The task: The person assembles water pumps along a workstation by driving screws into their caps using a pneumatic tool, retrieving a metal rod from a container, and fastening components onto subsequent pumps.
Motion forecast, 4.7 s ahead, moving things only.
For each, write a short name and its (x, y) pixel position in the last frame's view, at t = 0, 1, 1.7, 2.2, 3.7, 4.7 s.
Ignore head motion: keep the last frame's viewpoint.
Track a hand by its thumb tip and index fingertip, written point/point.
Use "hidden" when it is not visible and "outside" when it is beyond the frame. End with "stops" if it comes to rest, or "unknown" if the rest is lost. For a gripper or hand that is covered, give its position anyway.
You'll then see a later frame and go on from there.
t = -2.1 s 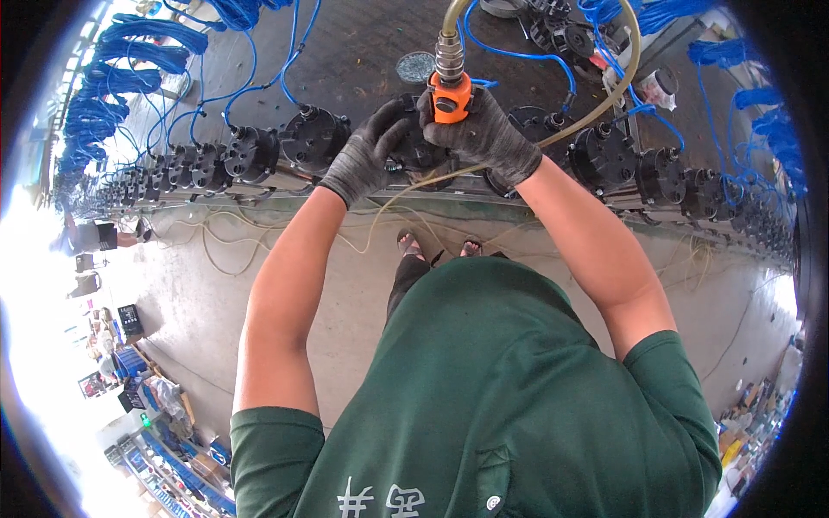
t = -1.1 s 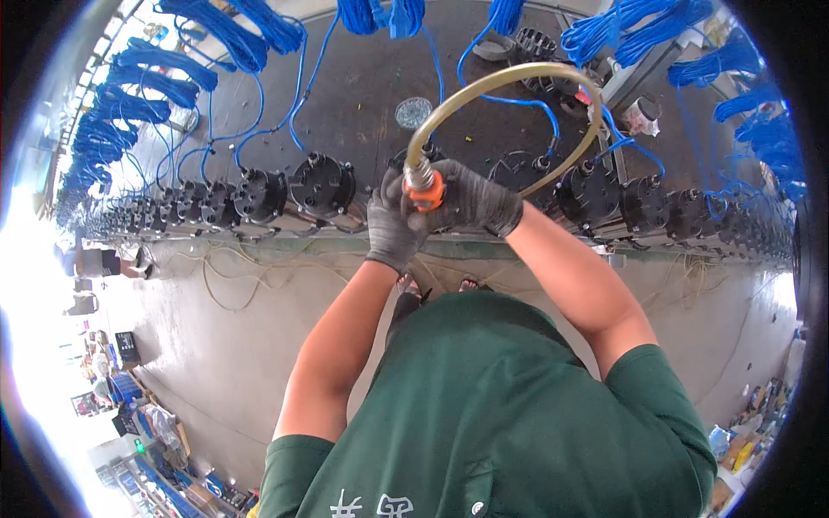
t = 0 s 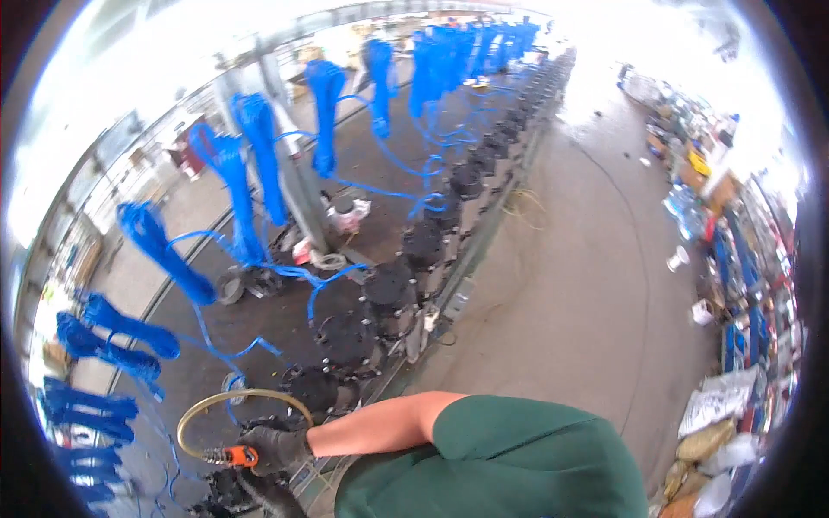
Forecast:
orange pneumatic screwdriver: (241, 456) (239, 445) (246, 442) (268, 424) (273, 390) (261, 397)
left hand: (252, 453)/(244, 438) (244, 448)/(225, 427) (262, 441)/(238, 427) (269, 402)/(251, 372) (265, 398)/(244, 376) (276, 413)/(256, 388)
right hand: (253, 468)/(241, 460) (240, 460)/(217, 434) (252, 436)/(237, 437) (260, 448)/(258, 427) (264, 412)/(261, 391) (263, 418)/(254, 398)

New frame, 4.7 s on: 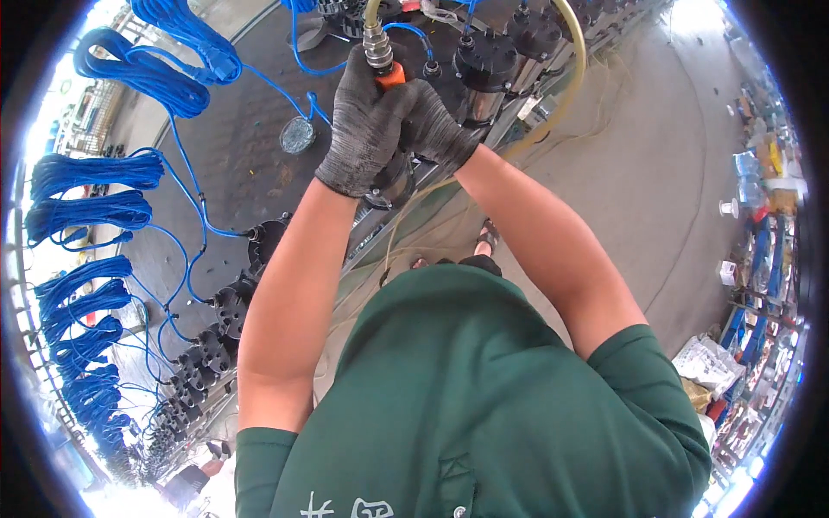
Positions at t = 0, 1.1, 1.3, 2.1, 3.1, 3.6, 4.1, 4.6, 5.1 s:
orange pneumatic screwdriver: (390, 76) (389, 79) (392, 77) (395, 76) (392, 86) (396, 85) (403, 81) stops
left hand: (413, 94)/(397, 53) (428, 82)/(400, 60) (432, 79)/(403, 59) (423, 96)/(409, 62) (355, 125)/(349, 102) (356, 121)/(352, 108) stops
right hand: (378, 112)/(367, 89) (371, 132)/(358, 87) (371, 102)/(356, 89) (375, 126)/(371, 96) (371, 125)/(372, 97) (372, 122)/(371, 95) (378, 120)/(380, 96) (377, 127)/(377, 89) (380, 129)/(380, 90)

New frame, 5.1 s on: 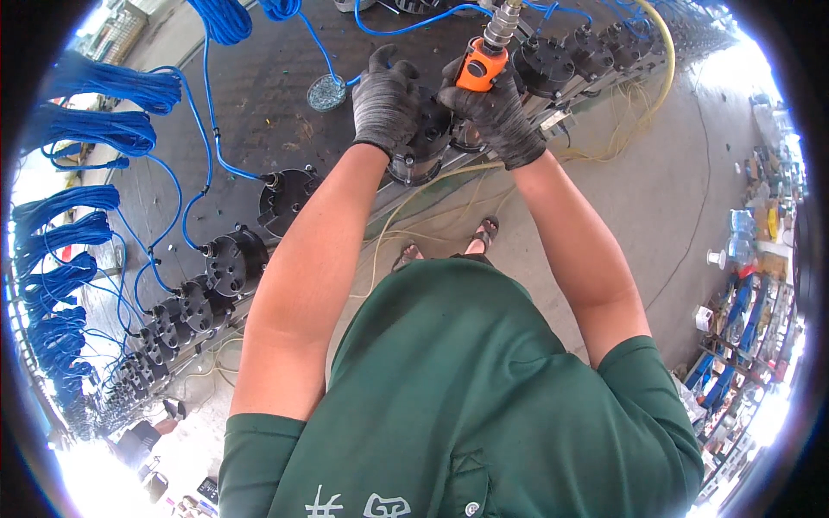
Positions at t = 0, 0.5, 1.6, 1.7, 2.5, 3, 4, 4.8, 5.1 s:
orange pneumatic screwdriver: (481, 66) (565, 60) (386, 39) (383, 38) (372, 52) (361, 54) (400, 115) (438, 94) (513, 41)
left hand: (410, 88)/(410, 75) (409, 75)/(400, 51) (424, 118)/(368, 113) (424, 117)/(367, 112) (423, 118)/(371, 107) (413, 121)/(370, 106) (376, 117)/(380, 105) (386, 130)/(376, 115) (438, 116)/(410, 79)
right hand: (444, 99)/(452, 62) (536, 61)/(526, 60) (357, 64)/(357, 48) (356, 64)/(357, 48) (357, 94)/(342, 65) (347, 98)/(339, 72) (394, 169)/(366, 139) (428, 141)/(396, 108) (502, 60)/(472, 47)

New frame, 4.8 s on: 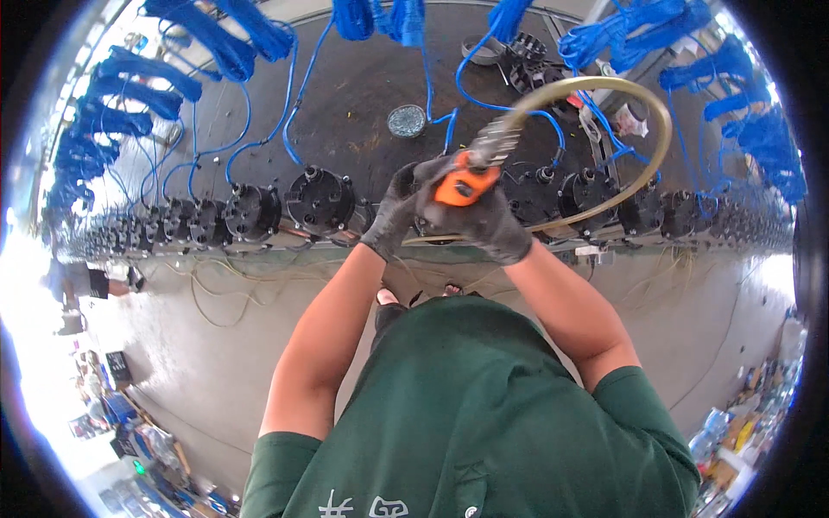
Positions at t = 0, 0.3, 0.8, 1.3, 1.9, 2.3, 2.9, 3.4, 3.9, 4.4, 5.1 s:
orange pneumatic screwdriver: (465, 181) (568, 166) (536, 157) (536, 155) (537, 153) (534, 151) (537, 157) (539, 158) (539, 159) (560, 189) (648, 251)
black-capped steel water pump: (434, 207) (451, 203) (422, 168) (396, 161) (398, 166) (393, 172) (420, 206) (425, 215) (409, 202) (394, 205) (398, 193)
left hand: (426, 182)/(428, 165) (471, 196)/(465, 153) (437, 114)/(424, 107) (400, 105)/(409, 104) (404, 107)/(413, 106) (388, 112)/(399, 112) (437, 199)/(422, 167) (445, 221)/(417, 178) (429, 199)/(428, 170) (417, 194)/(406, 165) (441, 220)/(450, 207)
right hand: (432, 215)/(427, 174) (545, 178)/(530, 153) (516, 170)/(510, 156) (517, 167)/(512, 156) (520, 168)/(512, 155) (514, 168)/(507, 155) (517, 171)/(511, 156) (519, 173)/(511, 156) (520, 173)/(511, 156) (538, 196)/(538, 175) (633, 246)/(631, 230)

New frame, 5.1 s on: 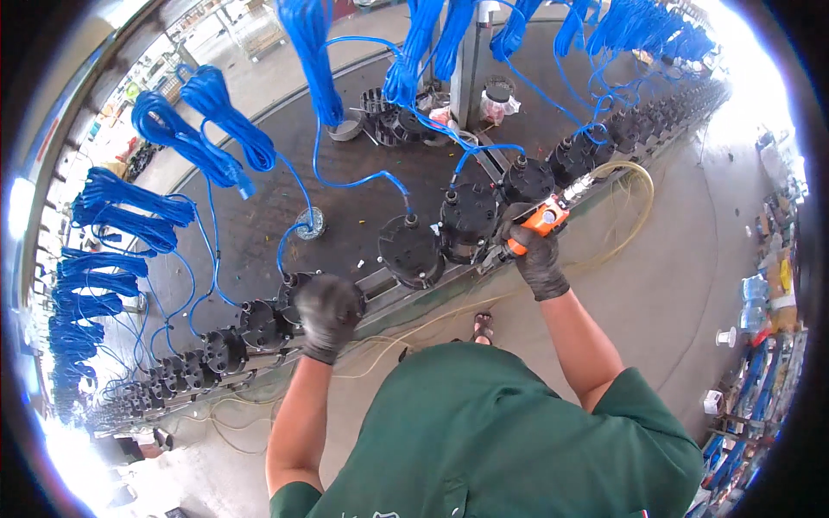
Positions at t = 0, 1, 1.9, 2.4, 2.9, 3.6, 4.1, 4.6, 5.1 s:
orange pneumatic screwdriver: (539, 224) (547, 213) (563, 202) (553, 198) (497, 210) (437, 224) (447, 231) (463, 219) (447, 231)
black-capped steel water pump: (412, 250) (418, 251) (405, 258) (393, 263) (390, 271) (412, 261) (417, 261) (416, 258) (417, 253)
left hand: (353, 301)/(352, 289) (413, 269)/(412, 224) (409, 250)/(377, 232) (454, 291)/(456, 283) (448, 278)/(448, 273) (455, 280)/(454, 276) (453, 288)/(453, 285) (396, 304)/(395, 299) (389, 270)/(388, 260)
right hand: (519, 231)/(514, 216) (523, 229)/(518, 207) (550, 218)/(535, 200) (533, 219)/(521, 197) (470, 241)/(459, 207) (417, 249)/(410, 216) (422, 258)/(417, 231) (434, 251)/(428, 229) (422, 260)/(417, 232)

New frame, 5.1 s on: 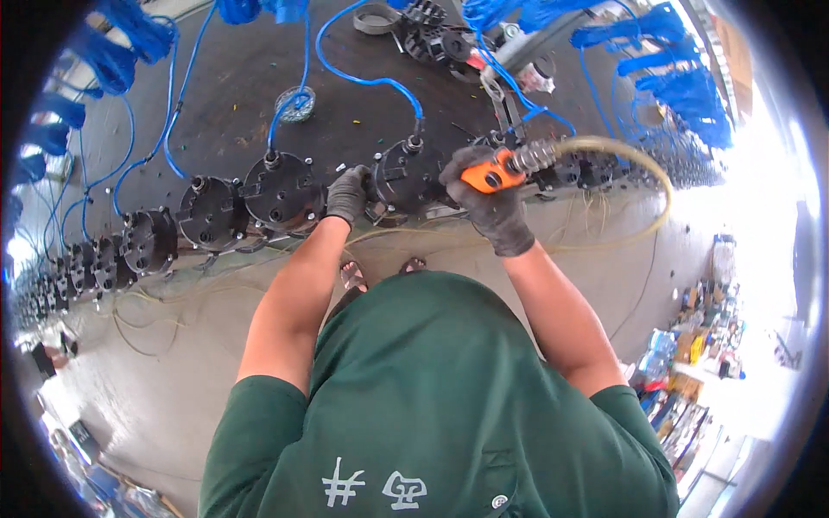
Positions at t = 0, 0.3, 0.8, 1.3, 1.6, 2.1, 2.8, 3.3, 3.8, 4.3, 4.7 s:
orange pneumatic screwdriver: (494, 172) (508, 171) (509, 167) (500, 158) (487, 158) (491, 166) (487, 142) (468, 147) (468, 142) (482, 158) (463, 158)
left hand: (368, 185)/(371, 173) (366, 185)/(369, 177) (368, 183)/(368, 177) (361, 182)/(363, 175) (364, 175)/(364, 165) (514, 185)/(512, 132) (514, 168)/(512, 128) (497, 170)/(488, 131) (428, 187)/(427, 163) (420, 185)/(418, 160) (422, 185)/(417, 160)
right hand: (451, 190)/(459, 159) (463, 184)/(473, 152) (461, 184)/(470, 149) (458, 178)/(464, 146) (452, 179)/(461, 143) (449, 178)/(455, 146) (452, 165)/(442, 137) (447, 184)/(422, 158) (446, 172)/(434, 134) (456, 185)/(455, 140) (442, 183)/(434, 144)

